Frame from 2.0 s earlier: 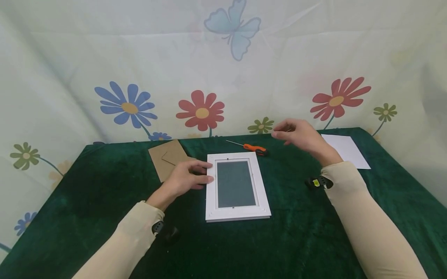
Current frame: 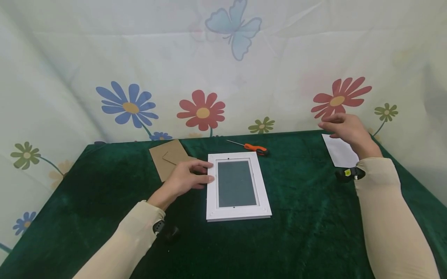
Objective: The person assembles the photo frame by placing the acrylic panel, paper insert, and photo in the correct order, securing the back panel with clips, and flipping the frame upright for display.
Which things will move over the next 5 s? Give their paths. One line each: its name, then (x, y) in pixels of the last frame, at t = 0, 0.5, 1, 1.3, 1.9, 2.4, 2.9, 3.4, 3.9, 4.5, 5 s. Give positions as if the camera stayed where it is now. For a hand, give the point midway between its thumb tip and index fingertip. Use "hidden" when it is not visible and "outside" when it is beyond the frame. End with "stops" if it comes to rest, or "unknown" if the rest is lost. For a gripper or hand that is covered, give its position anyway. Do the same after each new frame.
white paper sheet: (344, 152) (344, 152) (344, 152) (344, 152) (344, 152) (344, 152) (345, 151) (340, 149) (339, 144) (336, 139) (329, 132)
right hand: (314, 122) (321, 123) (328, 126) (331, 129) (335, 134) (343, 137) (347, 142) (348, 142) (347, 132) (343, 125) (337, 116)

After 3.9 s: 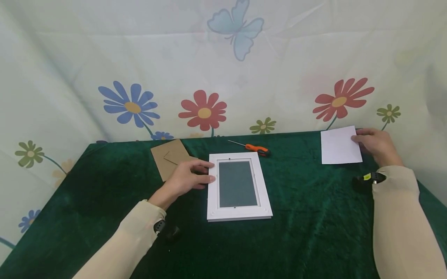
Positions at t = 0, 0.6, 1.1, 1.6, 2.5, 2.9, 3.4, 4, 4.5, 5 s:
white paper sheet: (340, 146) (338, 141) (331, 134) (313, 128) (287, 130) (272, 134) (255, 142) (243, 157) (237, 168) (236, 175)
right hand: (349, 134) (345, 126) (338, 117) (320, 115) (293, 116) (281, 119) (265, 130) (252, 145) (247, 154) (245, 161)

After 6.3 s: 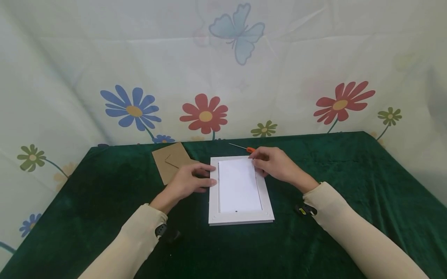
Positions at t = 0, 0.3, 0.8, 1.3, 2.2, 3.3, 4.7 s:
left hand: (211, 174) (211, 174) (211, 174) (211, 174) (211, 174) (211, 174) (155, 140)

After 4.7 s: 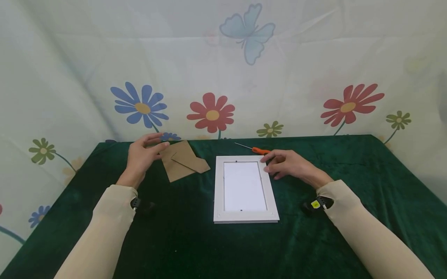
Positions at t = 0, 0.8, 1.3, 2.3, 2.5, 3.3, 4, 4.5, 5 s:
brown frame back panel with stand: (181, 160) (181, 160) (181, 160) (181, 161) (181, 161) (178, 154) (182, 147) (197, 148) (206, 154)
left hand: (162, 138) (160, 148) (162, 153) (161, 154) (160, 154) (155, 138) (160, 129) (173, 129) (183, 133)

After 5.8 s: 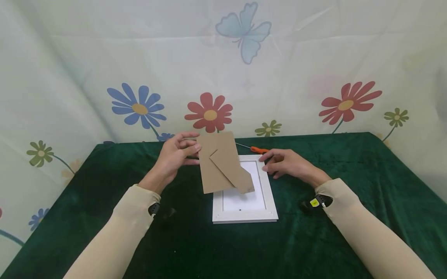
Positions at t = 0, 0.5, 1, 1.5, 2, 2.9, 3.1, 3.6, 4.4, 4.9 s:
brown frame back panel with stand: (220, 162) (226, 166) (232, 171) (236, 177) (239, 180) (241, 182) stops
left hand: (196, 141) (202, 144) (209, 149) (214, 153) (217, 156) (220, 160) (220, 160) (221, 161) (221, 164) (222, 166)

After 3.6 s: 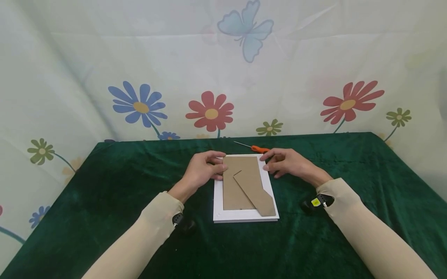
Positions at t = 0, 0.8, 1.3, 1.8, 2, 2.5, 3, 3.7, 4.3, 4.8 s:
right hand: (257, 163) (257, 163) (257, 163) (257, 163) (257, 163) (257, 163) (257, 162) (261, 141) (254, 146) (254, 149)

